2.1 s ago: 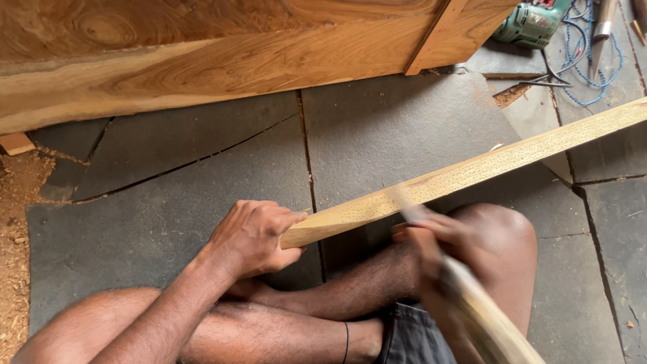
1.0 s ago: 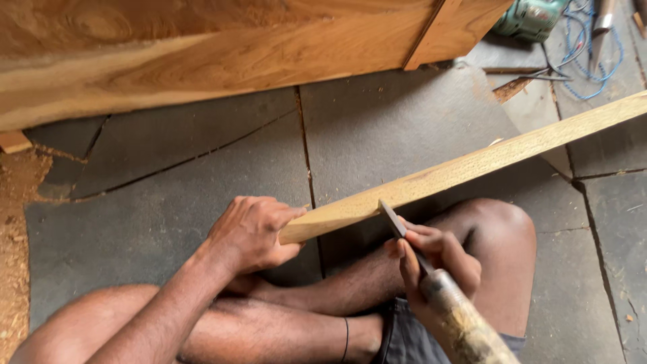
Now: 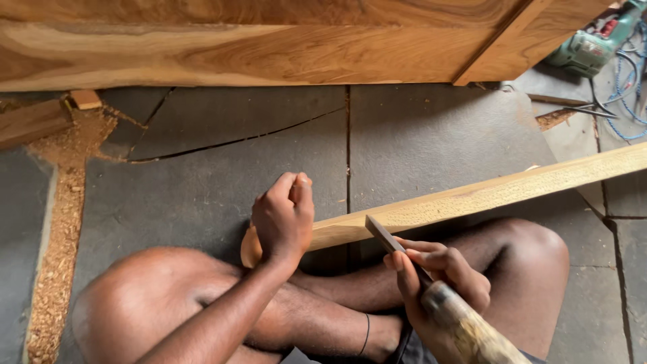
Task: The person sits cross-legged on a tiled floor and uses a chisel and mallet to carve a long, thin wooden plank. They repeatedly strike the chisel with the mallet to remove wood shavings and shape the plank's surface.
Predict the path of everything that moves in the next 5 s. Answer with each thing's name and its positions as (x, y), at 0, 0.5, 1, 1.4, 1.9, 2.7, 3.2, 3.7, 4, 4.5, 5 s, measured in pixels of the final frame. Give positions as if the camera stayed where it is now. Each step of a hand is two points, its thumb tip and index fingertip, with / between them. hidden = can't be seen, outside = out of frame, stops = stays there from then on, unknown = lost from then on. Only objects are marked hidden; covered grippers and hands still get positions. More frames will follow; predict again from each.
wooden-handled chisel: (439, 298) (433, 311) (420, 311) (409, 315) (410, 300) (434, 308) (431, 308) (413, 302) (424, 308) (425, 304) (452, 320)
right hand: (400, 257)/(416, 261) (388, 259)/(401, 262) (388, 261)/(396, 256) (376, 261)/(385, 251) (373, 255)/(386, 256) (397, 259)/(408, 259) (396, 257)/(410, 255) (381, 257)/(392, 256) (398, 267)/(409, 263) (391, 257)/(401, 258) (406, 259)/(418, 258)

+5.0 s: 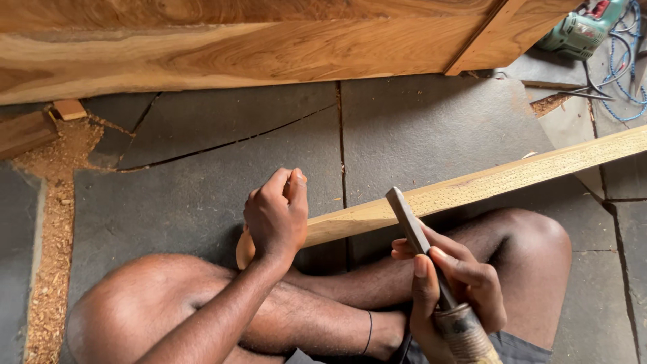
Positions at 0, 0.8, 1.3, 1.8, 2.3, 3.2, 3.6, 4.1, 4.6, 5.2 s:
wooden-handled chisel: (454, 315) (447, 307) (431, 293) (460, 310) (441, 294) (445, 282) (443, 287) (487, 326) (431, 296) (497, 317)
right hand: (408, 255)/(421, 255) (408, 253)/(421, 255) (399, 249)/(411, 250) (415, 252)/(424, 253) (409, 242)/(421, 246) (409, 242)/(421, 240) (407, 242)/(418, 243) (433, 259)/(444, 253) (398, 248)/(408, 249) (445, 250)/(454, 253)

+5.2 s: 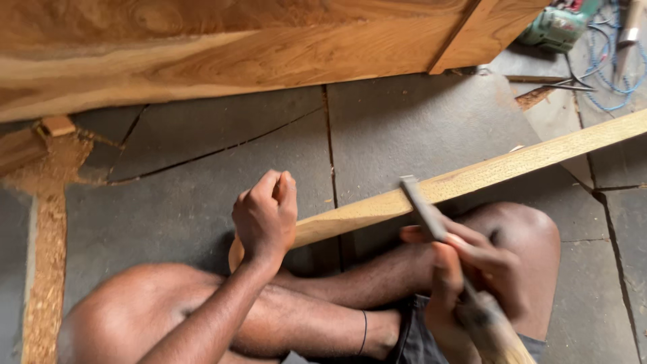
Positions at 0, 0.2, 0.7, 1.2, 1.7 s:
wooden-handled chisel: (475, 305) (434, 274) (471, 289) (432, 280) (429, 275)
right hand: (424, 243)/(434, 246) (398, 230)/(408, 232) (419, 239)/(430, 245) (398, 233)/(407, 230) (390, 233)/(399, 233)

